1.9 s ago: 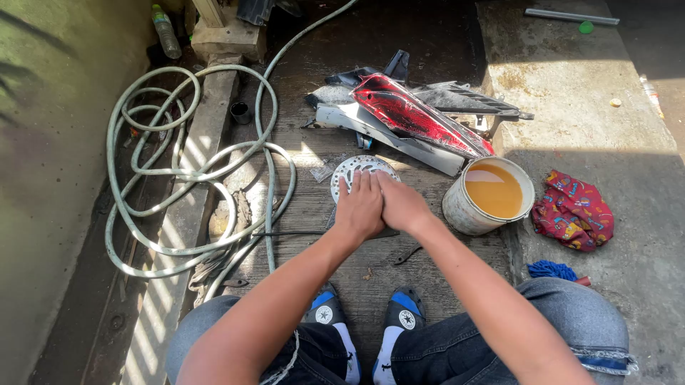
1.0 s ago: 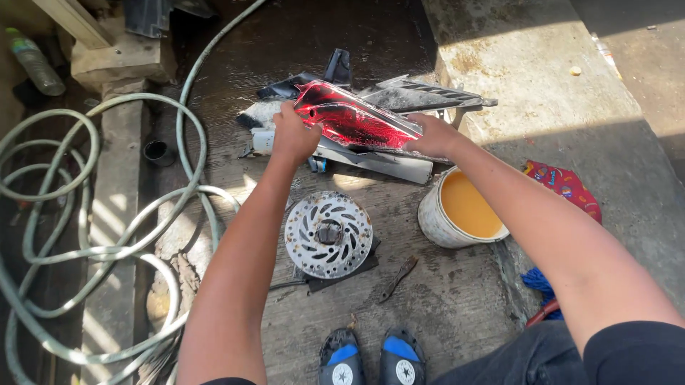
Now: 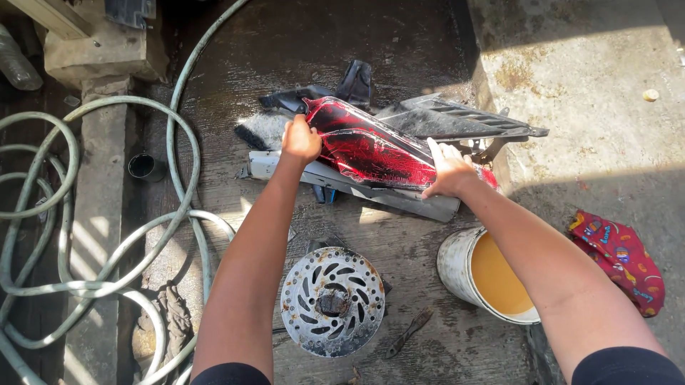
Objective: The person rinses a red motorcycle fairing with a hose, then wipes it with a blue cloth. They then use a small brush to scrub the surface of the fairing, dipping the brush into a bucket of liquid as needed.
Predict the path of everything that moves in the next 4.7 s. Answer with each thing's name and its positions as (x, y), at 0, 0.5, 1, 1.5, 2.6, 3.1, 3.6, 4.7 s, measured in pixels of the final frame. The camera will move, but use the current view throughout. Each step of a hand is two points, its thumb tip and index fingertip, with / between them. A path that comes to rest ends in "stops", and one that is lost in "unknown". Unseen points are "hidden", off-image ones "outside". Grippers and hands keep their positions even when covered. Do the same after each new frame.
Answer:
red motorcycle fairing: (380, 150) (372, 146) (279, 244) (301, 333) (271, 378) outside stops
pale green hose with brass nozzle: (91, 287) (91, 287) (91, 287) (91, 287) (91, 287) (77, 305) outside outside
left hand: (313, 129)/(306, 120) (290, 121)/(286, 110) (182, 221)/(134, 190) (205, 312)/(196, 290) (167, 354)/(162, 350) (140, 354)/(135, 360) outside (189, 338)/(197, 323)
right hand: (421, 197)/(431, 137) (423, 192)/(432, 129) (365, 240)/(342, 175) (370, 318)/(343, 257) (359, 307)/(354, 265) outside outside outside

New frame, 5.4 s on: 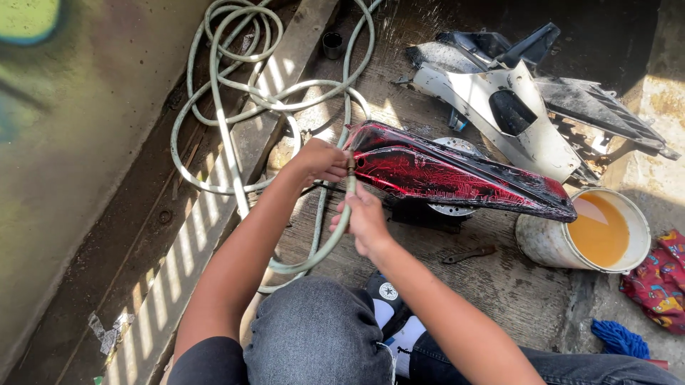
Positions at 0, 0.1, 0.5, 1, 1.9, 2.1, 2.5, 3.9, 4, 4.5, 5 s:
red motorcycle fairing: (449, 174) (449, 174) (449, 174) (455, 178) (468, 187) (470, 190) (470, 190) (461, 190) (457, 190) (472, 208) (491, 216)
pale green hose with brass nozzle: (233, 166) (229, 163) (223, 167) (233, 168) (288, 148) (299, 145) (301, 140) (278, 176) (273, 177) (298, 170) (316, 166)
left hand: (349, 153)/(343, 155) (346, 155)/(339, 158) (338, 158)/(343, 150) (358, 151)/(363, 143) (409, 206)/(422, 167) (404, 210)/(423, 170) (403, 212)/(424, 170) (348, 189)/(371, 161) (345, 194)/(376, 166) (367, 199)/(411, 173) (401, 240)/(450, 194)
right hand: (350, 192)/(355, 182) (346, 197)/(352, 190) (350, 195)/(353, 189) (366, 208)/(368, 202) (466, 236)/(464, 231) (492, 241)/(490, 235) (506, 250)/(503, 246) (383, 231)/(382, 217) (387, 237)/(385, 223) (450, 259)/(447, 246) (521, 290)/(517, 282)

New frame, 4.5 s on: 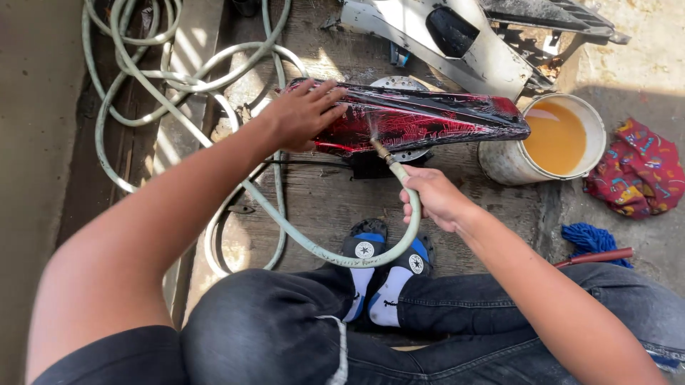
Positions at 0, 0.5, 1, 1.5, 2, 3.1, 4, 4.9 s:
red motorcycle fairing: (401, 120) (411, 124) (405, 127) (409, 116) (403, 108) (390, 115) (386, 116) (380, 94)
pale green hose with brass nozzle: (203, 139) (214, 130) (228, 125) (215, 128) (186, 134) (194, 131) (189, 131) (172, 115)
left hand: (311, 145)/(345, 103) (357, 175)/(391, 113) (362, 175)/(403, 121) (343, 164)/(386, 115) (280, 156)/(313, 94) (336, 162)/(374, 126) (339, 168)/(361, 122) (297, 142)/(323, 97)
right hand: (404, 178)/(402, 167) (480, 185)/(477, 178) (519, 178)/(515, 172) (454, 172)/(449, 163) (369, 155)/(367, 145) (450, 184)/(448, 174) (460, 168)/(455, 158) (365, 146)/(364, 138)

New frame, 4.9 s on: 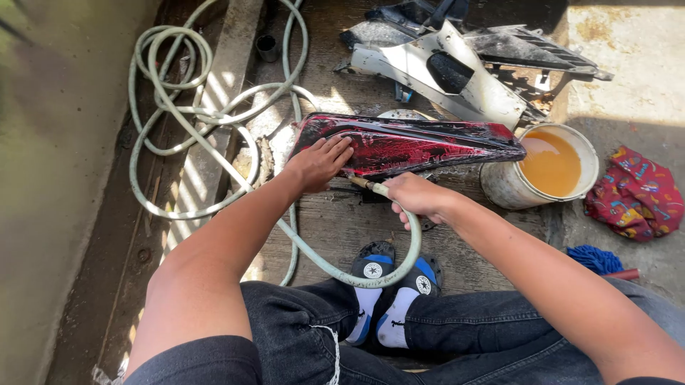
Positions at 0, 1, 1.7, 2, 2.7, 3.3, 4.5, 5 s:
red motorcycle fairing: (401, 147) (395, 144) (386, 104) (390, 110) stops
pale green hose with brass nozzle: (219, 158) (234, 142) (211, 155) (196, 148) stops
left hand: (322, 185)/(349, 147) (336, 170)/(359, 153) (348, 83)/(355, 80) (346, 84)/(356, 79) (340, 81)/(351, 81) stops
right hand: (390, 193)/(388, 186) (527, 194)/(523, 186) (462, 180)/(447, 161) (404, 169)/(383, 160) (359, 176)/(351, 190) (414, 182)/(402, 176) (480, 174)/(472, 164) (384, 176)/(370, 183)

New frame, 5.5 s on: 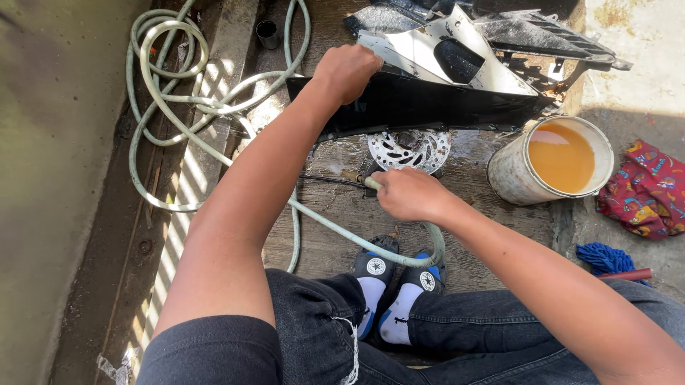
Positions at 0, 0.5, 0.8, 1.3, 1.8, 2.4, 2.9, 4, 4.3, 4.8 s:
red motorcycle fairing: (412, 105) (411, 118) (412, 118) (416, 137) (418, 154) stops
pale green hose with brass nozzle: (205, 148) (207, 149) (211, 144) (217, 150) (219, 149) (211, 146) (215, 157) (368, 189) (361, 192) (365, 187)
blue shaggy cloth: (606, 258) (606, 258) (606, 258) (606, 258) (606, 258) (606, 258) hidden (666, 305) outside outside
short reddish stick: hidden hidden hidden hidden hidden hidden hidden (592, 303) (592, 303) (610, 282)
left hand: (359, 71)/(366, 72) (372, 116)/(389, 96) (376, 126)/(390, 121) (367, 181)/(387, 159) (438, 152)/(428, 169) (434, 142)/(433, 150) (436, 141)/(432, 145) (378, 139)/(361, 128) (370, 139)/(355, 122) (375, 130)/(359, 110)
right hand: (391, 189)/(380, 194) (441, 203)/(429, 183) (459, 205)/(451, 188) (456, 206)/(453, 194) (453, 189)/(451, 175) (451, 182)/(447, 165) (496, 174)/(485, 160) (631, 308)/(646, 305) (578, 282)/(602, 285) (576, 296)/(578, 271)

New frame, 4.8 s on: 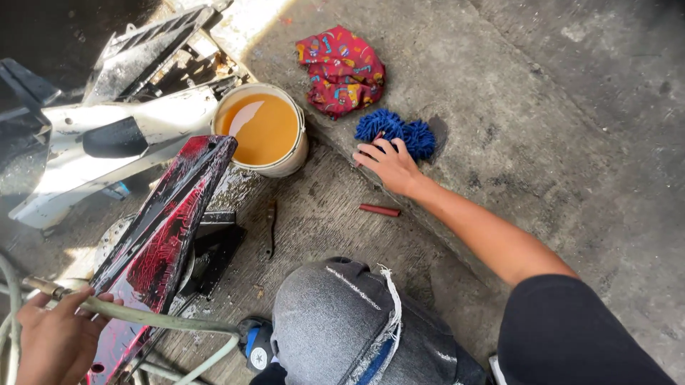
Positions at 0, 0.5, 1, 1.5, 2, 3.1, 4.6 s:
pale green hose with brass nozzle: (150, 318) (151, 323) (139, 327) (118, 323) outside outside outside
blue shaggy cloth: (398, 132) (398, 132) (398, 132) (383, 126) (318, 95) outside outside
short reddish stick: (380, 210) (365, 205) (340, 115) (325, 113) stops
short reddish stick: (377, 139) (372, 201) (338, 117) (318, 113) stops
left hand: (76, 290)/(40, 293) (81, 290)/(47, 292) (75, 298)/(38, 301) (11, 297)/(23, 282) (30, 302)/(73, 286) (99, 307)/(106, 308) outside
right hand: (377, 169)/(357, 155) (375, 210)/(374, 203) (337, 112)/(343, 109) (411, 124)/(413, 111) (387, 49)/(385, 11) (64, 272)/(48, 245) (115, 281)/(80, 262)

